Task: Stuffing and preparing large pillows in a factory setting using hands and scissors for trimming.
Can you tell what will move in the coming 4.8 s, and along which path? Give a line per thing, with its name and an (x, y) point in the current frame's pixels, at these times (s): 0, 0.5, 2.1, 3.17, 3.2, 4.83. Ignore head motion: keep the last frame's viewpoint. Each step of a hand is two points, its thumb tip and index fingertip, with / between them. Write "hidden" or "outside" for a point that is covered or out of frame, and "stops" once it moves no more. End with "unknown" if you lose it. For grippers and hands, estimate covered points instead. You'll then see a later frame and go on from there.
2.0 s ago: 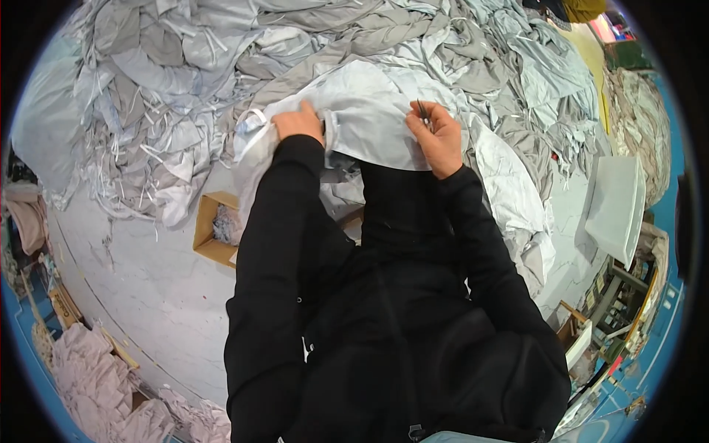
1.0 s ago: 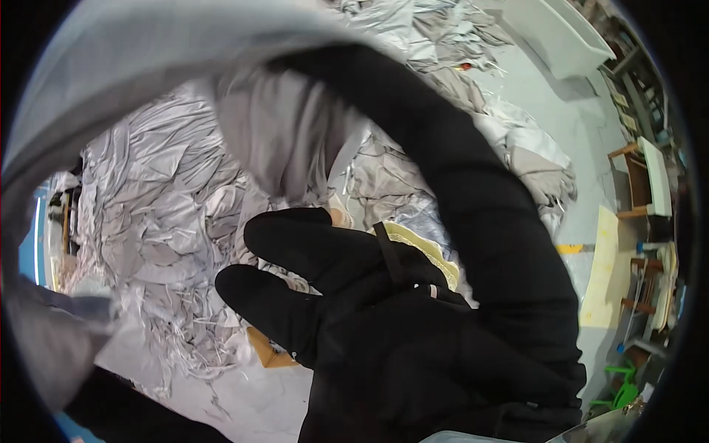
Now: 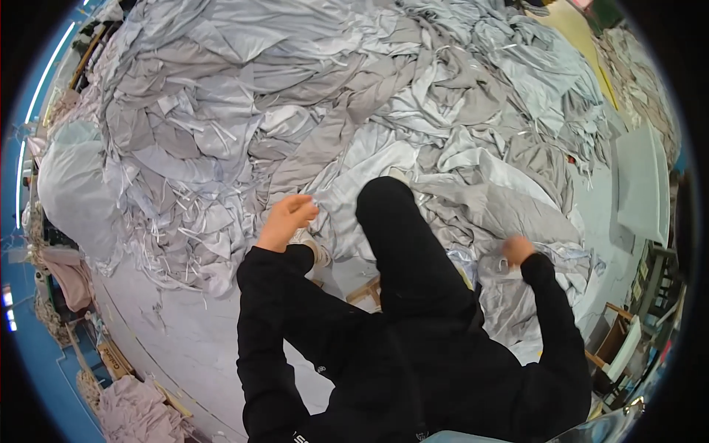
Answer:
light blue and grey fabric cover: (515, 227) (546, 208) stops
light blue and grey fabric cover: (327, 144) (326, 160) (244, 227) (350, 170) (355, 168) (399, 200)
small black thread snips: hidden (410, 146) (341, 103) hidden hidden (562, 187)
left hand: (320, 205)/(319, 199) (327, 199)/(310, 177) (121, 280)/(85, 232) (280, 269)/(280, 266) (287, 273)/(287, 271) (295, 174)/(288, 165)
right hand: (506, 256)/(512, 259) (401, 152)/(398, 158) (330, 123)/(334, 104) (414, 97)/(415, 104) (416, 93)/(418, 101) (526, 176)/(513, 170)

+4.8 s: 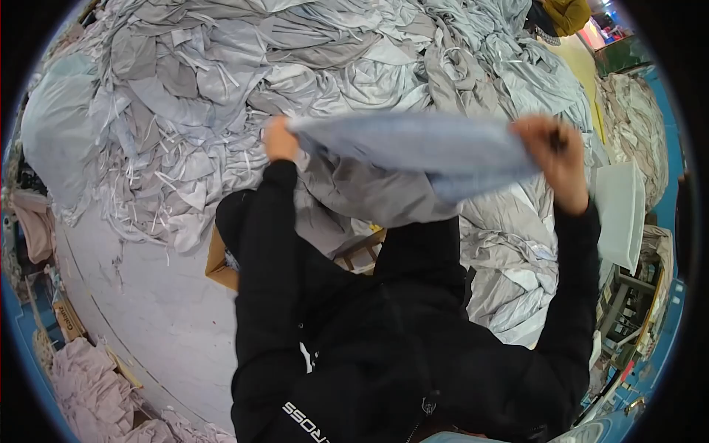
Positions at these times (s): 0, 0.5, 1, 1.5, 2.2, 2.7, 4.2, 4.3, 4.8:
light blue and grey fabric cover: (393, 161) (276, 79) (329, 219) (314, 229) (308, 234) (307, 229) (311, 216) (307, 221) (315, 209)
small black thread snips: (555, 140) (483, 179) (415, 214) (364, 239) (293, 282) (318, 261) (376, 204) (390, 207) (339, 227)

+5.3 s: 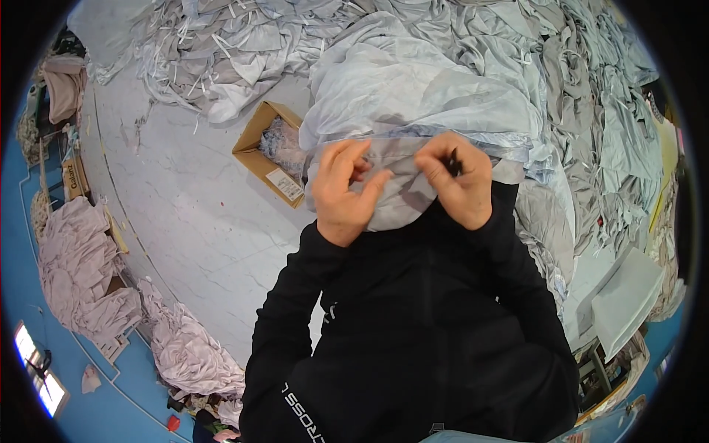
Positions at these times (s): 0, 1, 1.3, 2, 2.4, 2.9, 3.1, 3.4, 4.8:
light blue and grey fabric cover: (415, 116) (379, 119) (377, 123) (367, 129) (369, 121) (361, 115) stops
small black thread snips: (453, 164) (391, 160) (397, 157) (406, 156) (411, 155) (333, 149) (330, 154) (331, 156) hidden
left hand: (383, 171)/(376, 147) (352, 158)/(343, 149) (306, 152)/(310, 157) (303, 165)/(298, 152) (336, 155)/(337, 150) (317, 158)/(319, 160) stops
right hand: (420, 161)/(420, 159) (378, 162)/(375, 148) (384, 159)/(379, 150) (392, 154)/(388, 146) (394, 158)/(388, 143) (347, 156)/(333, 141) (345, 159)/(333, 147) (345, 161)/(336, 151) unknown

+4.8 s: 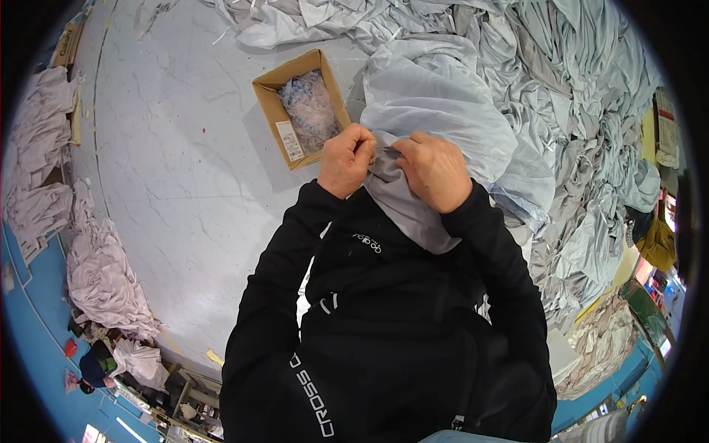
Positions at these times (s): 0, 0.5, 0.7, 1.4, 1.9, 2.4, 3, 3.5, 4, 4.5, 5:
light blue and grey fabric cover: (441, 127) (441, 128) (440, 128) (442, 137) (469, 143) (479, 149) stops
small black thread snips: hidden (391, 152) (404, 147) (498, 180) (490, 191) (477, 187) (458, 187) (455, 184) (455, 184) (461, 190) (459, 189)
left hand: (371, 141)/(371, 145) (374, 143)/(372, 147) (345, 127)/(345, 131) (363, 133)/(359, 127) (438, 167)/(440, 151) (439, 173)/(435, 154) (433, 168)/(432, 162) (434, 169)/(432, 165) stops

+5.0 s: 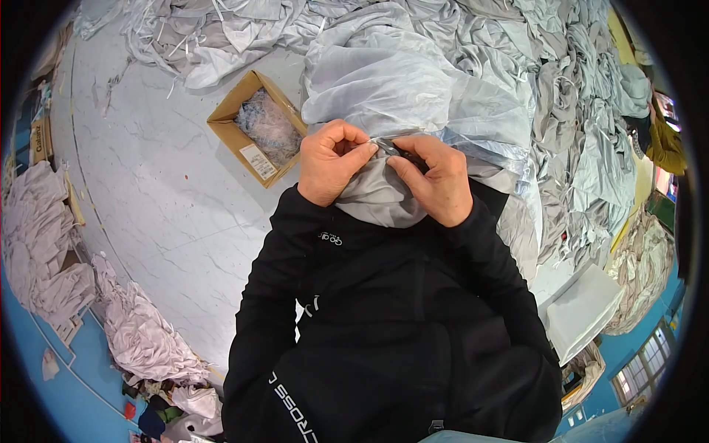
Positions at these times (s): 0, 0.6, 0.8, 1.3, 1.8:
small black thread snips: (403, 154) (402, 153) (401, 153) (406, 155) (398, 137)
right hand: (398, 161)/(401, 143) (396, 161)/(399, 142) (396, 160)/(398, 142) (401, 161)/(403, 145) (388, 144)/(385, 130)

